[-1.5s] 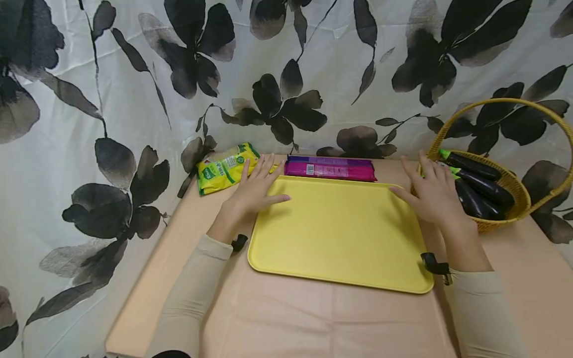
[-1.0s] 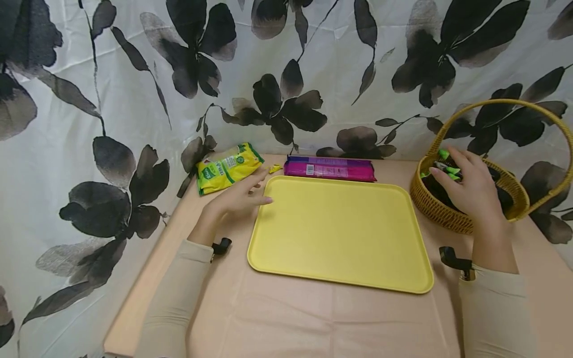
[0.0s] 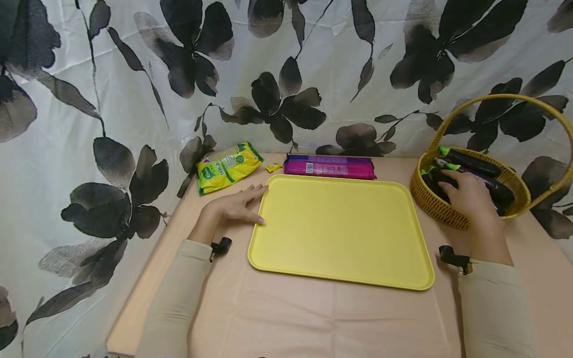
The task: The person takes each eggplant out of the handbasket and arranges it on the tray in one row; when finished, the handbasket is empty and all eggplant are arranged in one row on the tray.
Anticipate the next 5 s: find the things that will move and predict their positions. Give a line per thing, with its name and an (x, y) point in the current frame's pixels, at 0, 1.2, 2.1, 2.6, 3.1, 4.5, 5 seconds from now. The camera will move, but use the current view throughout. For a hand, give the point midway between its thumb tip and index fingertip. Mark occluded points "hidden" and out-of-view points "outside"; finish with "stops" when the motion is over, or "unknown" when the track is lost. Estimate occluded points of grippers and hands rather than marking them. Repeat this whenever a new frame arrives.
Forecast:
dark purple eggplant: (445, 184) (390, 175) (341, 190) (314, 199) (301, 206) (280, 209) (280, 206)
right hand: (442, 174) (387, 163) (332, 184) (304, 196) (289, 203) (271, 201) (279, 193)

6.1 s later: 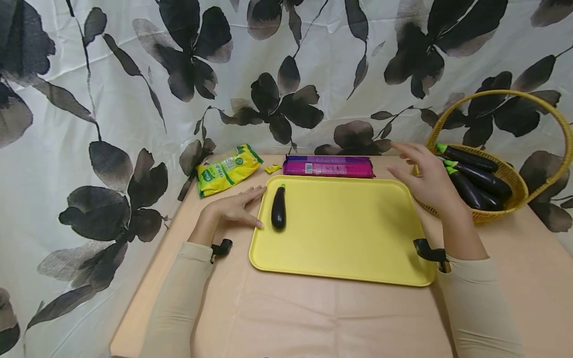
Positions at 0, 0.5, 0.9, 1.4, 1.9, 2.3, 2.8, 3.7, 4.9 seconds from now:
dark purple eggplant: (466, 190) (466, 190) (466, 190) (466, 190) (463, 191) (464, 189) (466, 179) (468, 168) (411, 162)
right hand: (390, 155) (433, 151) (450, 155) (464, 168) (463, 177) (462, 182) (459, 174) (459, 163) (402, 149)

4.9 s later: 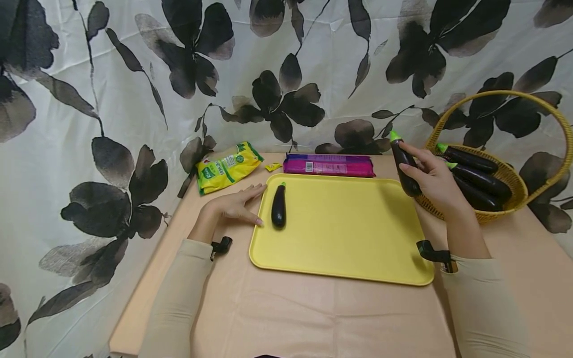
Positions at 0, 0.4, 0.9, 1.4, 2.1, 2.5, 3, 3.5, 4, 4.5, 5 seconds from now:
dark purple eggplant: (406, 167) (382, 174) (351, 189) (329, 196) (310, 203) (306, 206) (300, 207) (297, 207) stops
right hand: (403, 152) (376, 163) (341, 179) (317, 189) (299, 199) (294, 203) (290, 200) (289, 200) (294, 192) (342, 164) (407, 144)

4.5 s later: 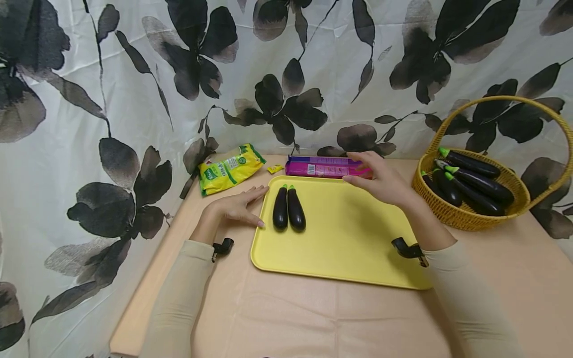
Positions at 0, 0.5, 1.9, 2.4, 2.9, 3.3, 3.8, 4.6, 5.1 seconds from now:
dark purple eggplant: (485, 186) (485, 186) (485, 187) (483, 186) (483, 187) (466, 179) (443, 168) (406, 165) (382, 169)
right hand: (345, 167) (409, 148) (447, 172) (447, 179) (450, 178) (450, 173) (444, 162) (407, 161) (382, 166)

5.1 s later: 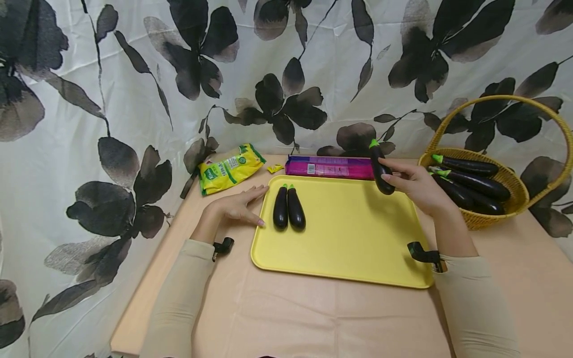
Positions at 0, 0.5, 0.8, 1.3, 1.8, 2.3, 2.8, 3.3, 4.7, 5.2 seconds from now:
dark purple eggplant: (381, 169) (359, 177) (347, 184) (332, 194) (321, 202) (315, 209) stops
right hand: (381, 166) (357, 178) (345, 185) (328, 194) (316, 203) (308, 211) (307, 211) (306, 210) (411, 148) (444, 153)

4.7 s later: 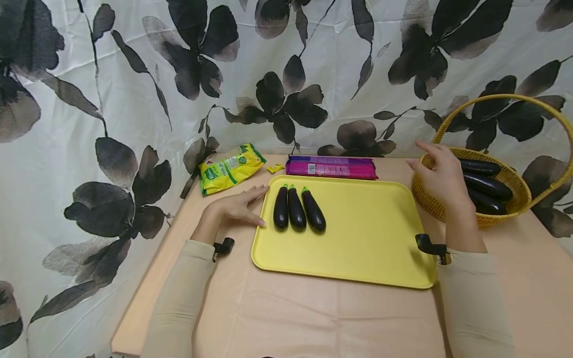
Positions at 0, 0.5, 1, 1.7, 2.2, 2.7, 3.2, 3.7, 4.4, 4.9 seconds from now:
dark purple eggplant: (483, 185) (481, 183) (479, 182) (476, 179) (455, 171) (431, 173) (411, 171) (384, 181) (356, 190) (342, 197)
right hand: (413, 148) (446, 153) (467, 169) (472, 169) (450, 156) (427, 159) (408, 159) (376, 170) (346, 183) (332, 192)

